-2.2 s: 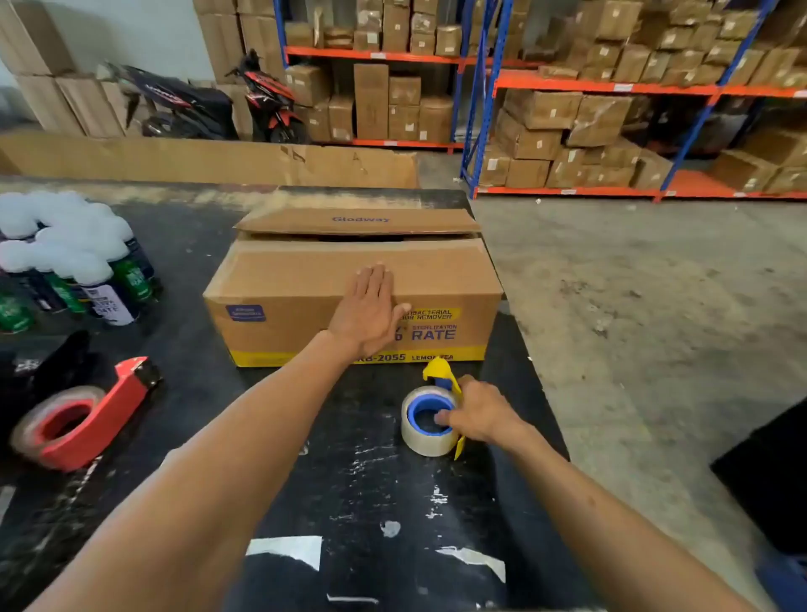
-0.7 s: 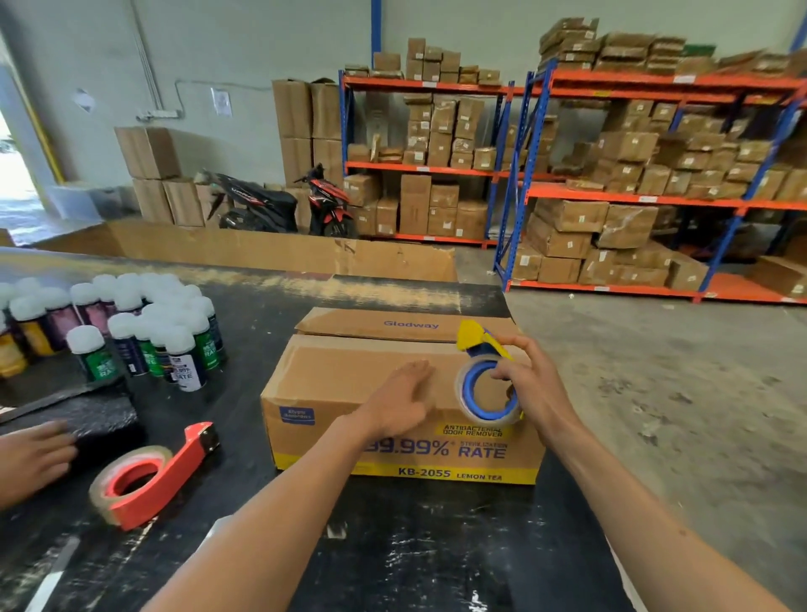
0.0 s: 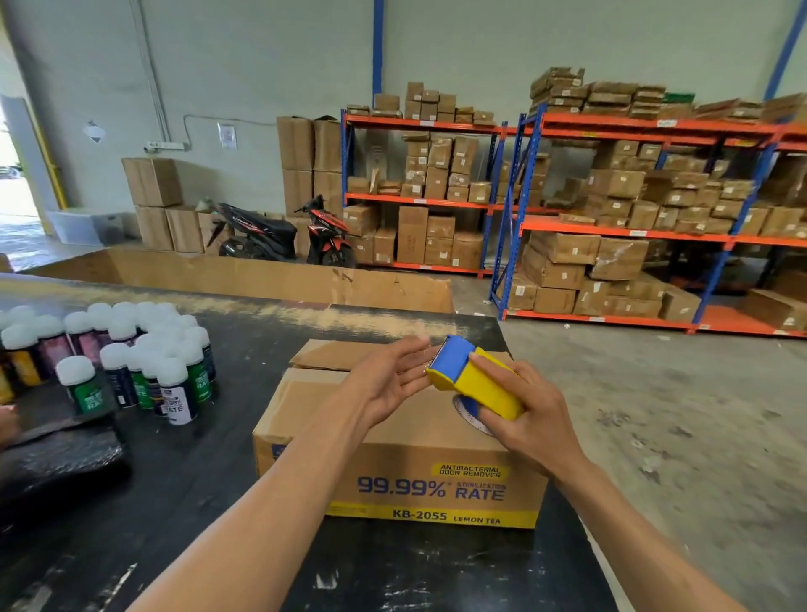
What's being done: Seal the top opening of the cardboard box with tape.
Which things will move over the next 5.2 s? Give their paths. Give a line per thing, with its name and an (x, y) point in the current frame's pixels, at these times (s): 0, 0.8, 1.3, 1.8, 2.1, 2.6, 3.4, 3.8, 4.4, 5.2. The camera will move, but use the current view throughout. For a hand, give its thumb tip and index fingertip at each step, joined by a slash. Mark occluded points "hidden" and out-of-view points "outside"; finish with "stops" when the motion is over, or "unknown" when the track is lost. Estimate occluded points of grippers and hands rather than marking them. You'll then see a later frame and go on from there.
yellow and blue tape dispenser: (477, 384) (432, 354) (391, 355) (383, 360) (381, 361) (382, 360) (424, 361) (424, 365) (477, 367) (519, 372)
left hand: (429, 342)/(434, 347) (330, 334)/(320, 322) (300, 344)/(282, 334) (289, 365)/(271, 358) (290, 370)/(278, 371) (317, 358)/(304, 344) (324, 376)/(313, 356) (391, 398)/(387, 373) (392, 396)/(389, 374) (443, 413)/(421, 375)
right hand: (478, 404)/(477, 351) (427, 363)/(419, 329) (382, 357)/(370, 336) (369, 362)/(356, 342) (368, 363)/(353, 343) (368, 363)/(352, 344) (410, 359)/(396, 350) (405, 364)/(395, 355) (463, 370)/(449, 357) (504, 375)/(487, 359)

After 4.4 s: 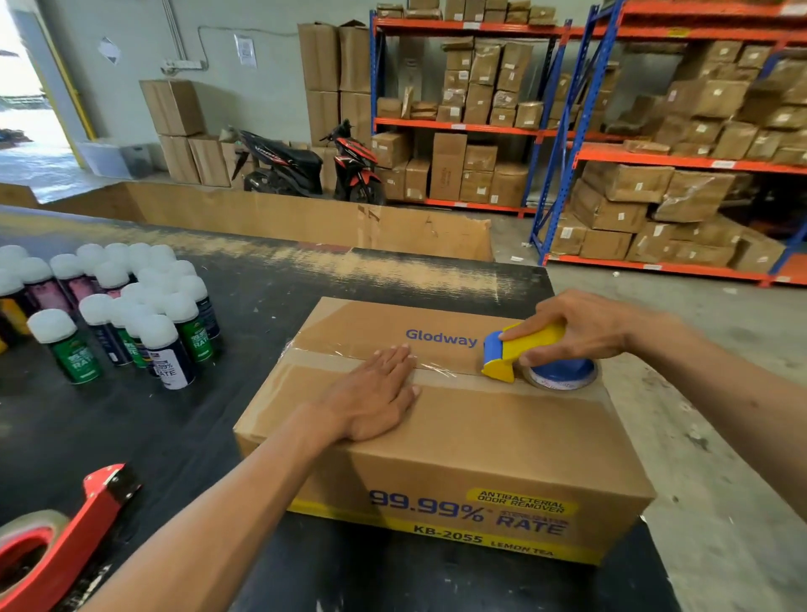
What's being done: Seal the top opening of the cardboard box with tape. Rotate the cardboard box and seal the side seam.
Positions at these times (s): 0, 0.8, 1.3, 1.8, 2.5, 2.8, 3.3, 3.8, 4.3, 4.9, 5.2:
brown Glodway cardboard box: (444, 427) (444, 427) (444, 427) (444, 427) (444, 427) (444, 427) (421, 397) (413, 403) (405, 396) (483, 417) (479, 416)
yellow and blue tape dispenser: (538, 353) (601, 365) (607, 371) (597, 378) (676, 399) (666, 399) (624, 425) (592, 404) (612, 414) (556, 408) (573, 440)
left hand: (418, 384)/(414, 351) (487, 415)/(456, 354) (601, 463)/(531, 369) (584, 472)/(520, 373) (611, 450)/(517, 365) (644, 457)/(544, 363) (550, 445)/(535, 365) (551, 445)/(538, 367) (551, 404)/(535, 363) (520, 474)/(508, 394) (525, 479)/(497, 409)
right hand: (519, 357)/(498, 336) (578, 367)/(552, 341) (588, 373)/(562, 348) (579, 380)/(554, 353) (660, 406)/(627, 371) (654, 406)/(620, 372) (607, 425)/(587, 383) (600, 416)/(568, 388) (614, 424)/(590, 383) (538, 391)/(543, 346) (559, 414)/(566, 375)

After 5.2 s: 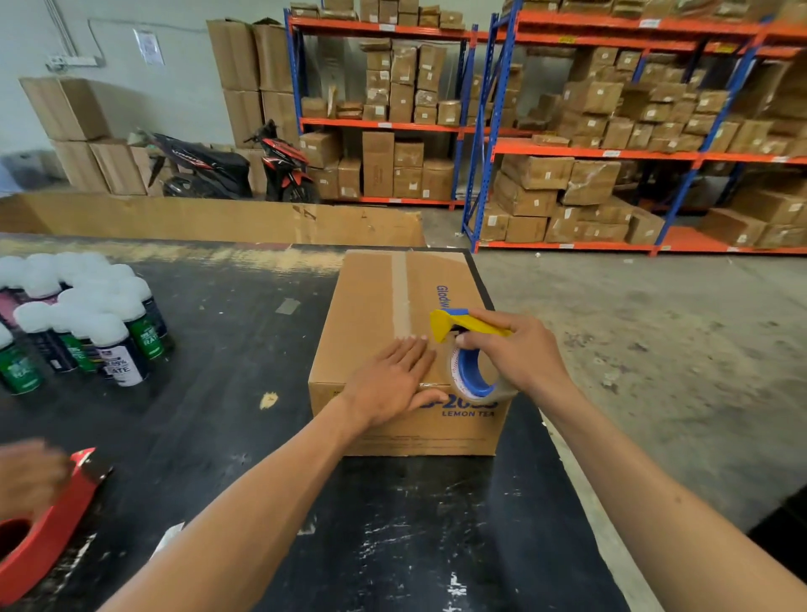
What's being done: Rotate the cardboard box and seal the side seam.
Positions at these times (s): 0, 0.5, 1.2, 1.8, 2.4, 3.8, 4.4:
yellow and blue tape dispenser: (473, 353) (472, 372) (421, 386) (396, 389) (416, 376) (446, 378) (464, 379)
left hand: (446, 391)/(426, 352) (439, 389)/(434, 347) (373, 353)/(386, 355) (341, 364)/(359, 360) (309, 359)/(316, 349) (364, 382)/(360, 350) (410, 387)/(416, 343)
right hand: (461, 335)/(466, 310) (459, 360)/(466, 325) (416, 413)/(413, 356) (389, 413)/(386, 355) (413, 405)/(392, 357) (453, 407)/(426, 371) (472, 404)/(445, 381)

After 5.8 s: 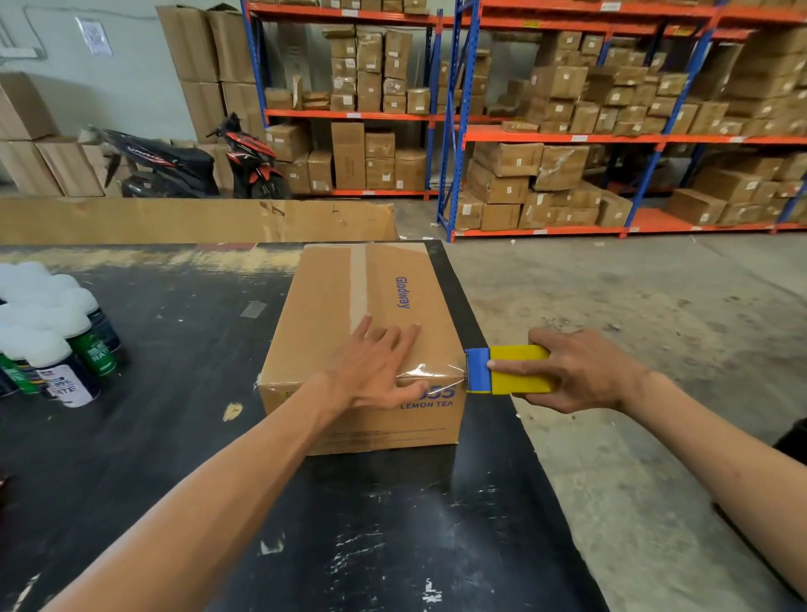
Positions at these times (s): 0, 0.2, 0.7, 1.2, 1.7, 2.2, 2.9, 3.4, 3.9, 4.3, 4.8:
brown Glodway cardboard box: (363, 347) (363, 347) (363, 347) (363, 347) (363, 347) (363, 347) (360, 344) (358, 364) (327, 358) (312, 360) (299, 358)
yellow and blue tape dispenser: (509, 370) (509, 369) (505, 374) (518, 351) (517, 339) (464, 320) (463, 307) (491, 304) (476, 334) (463, 334) (473, 322)
left hand: (426, 380)/(415, 322) (447, 380)/(434, 325) (444, 384)/(433, 329) (471, 387)/(470, 343) (467, 387)/(448, 368) (310, 335)/(287, 324) (469, 352)/(394, 327) (433, 383)/(368, 332) (294, 385)/(288, 357) (393, 378)/(357, 316) (368, 367)/(347, 331)
right hand: (524, 398)/(490, 359) (525, 396)/(492, 357) (524, 413)/(492, 376) (534, 385)/(507, 349) (511, 368)/(507, 343) (466, 359)/(453, 312) (457, 316)/(454, 276) (483, 295)/(492, 264) (460, 322)/(467, 292) (448, 324)/(453, 291) (463, 309)/(470, 281)

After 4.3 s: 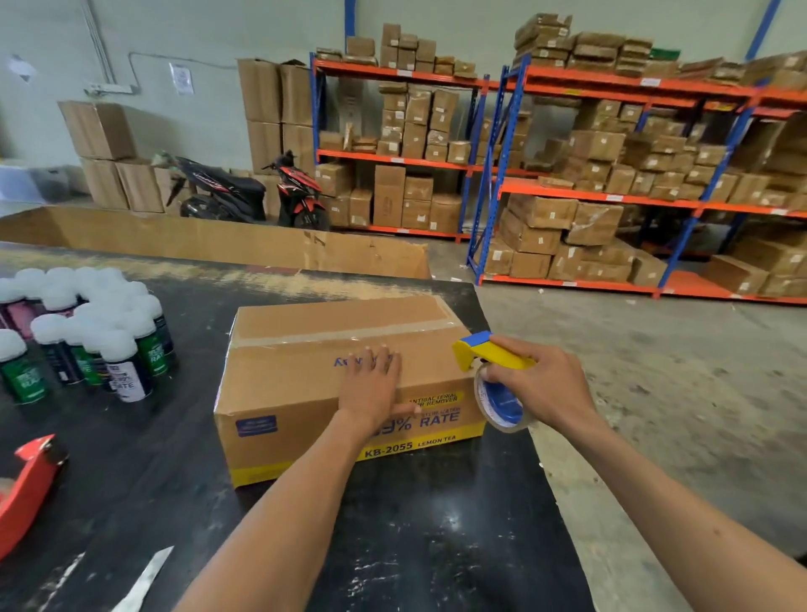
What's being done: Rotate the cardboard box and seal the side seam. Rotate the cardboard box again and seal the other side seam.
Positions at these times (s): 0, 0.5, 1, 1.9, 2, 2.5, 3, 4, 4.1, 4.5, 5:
brown Glodway cardboard box: (351, 385) (342, 381) (358, 373) (371, 382) stops
yellow and blue tape dispenser: (497, 376) (507, 366) (519, 374) (479, 382) (473, 383) (461, 389) (437, 429) (374, 406) (368, 405) (361, 406) (362, 404)
left hand: (423, 411)/(394, 349) (403, 397)/(385, 362) (433, 427)/(439, 374) (396, 422)/(402, 388) (386, 422)/(397, 390) (390, 419)/(394, 382) (373, 367)/(386, 380) (272, 411)/(253, 373) (271, 408)/(251, 375) (269, 412)/(250, 373) (318, 406)/(331, 369)
right hand: (485, 365)/(490, 335) (499, 352)/(507, 328) (510, 357)/(522, 332) (469, 371)/(478, 343) (462, 373)/(470, 344) (447, 386)/(453, 349) (436, 457)/(426, 407) (377, 436)/(352, 403) (369, 431)/(343, 396) (359, 427)/(336, 392) (358, 426)/(336, 391)

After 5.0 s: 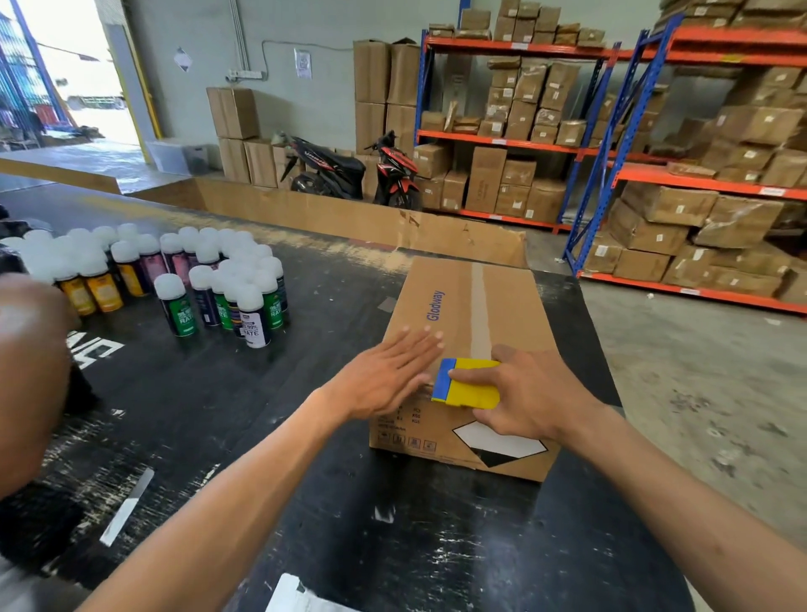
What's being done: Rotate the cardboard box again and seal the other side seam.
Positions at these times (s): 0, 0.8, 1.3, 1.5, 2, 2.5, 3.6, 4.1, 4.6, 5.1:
brown Glodway cardboard box: (467, 366) (467, 366) (467, 366) (467, 366) (467, 366) (467, 366) (467, 366) (462, 361) (443, 354) (437, 353)
yellow and blue tape dispenser: (469, 382) (530, 397) (531, 400) (566, 406) (581, 411) (630, 418) (600, 442) (602, 457) (610, 479) (613, 506)
left hand: (422, 377)/(436, 344) (420, 388)/(427, 352) (471, 398)/(485, 358) (471, 399)/(485, 359) (515, 402)/(525, 354) (511, 404)/(521, 361) (554, 418)/(557, 369) (574, 392)/(542, 353) (530, 387)/(508, 347) (518, 387)/(501, 349)
right hand: (465, 403)/(444, 366) (535, 425)/(507, 393) (529, 423)/(498, 382) (574, 438)/(544, 403) (596, 457)/(561, 408) (650, 450)/(610, 402) (627, 492)/(594, 445) (620, 502)/(591, 456) (595, 468)/(591, 435) (634, 482)/(633, 515)

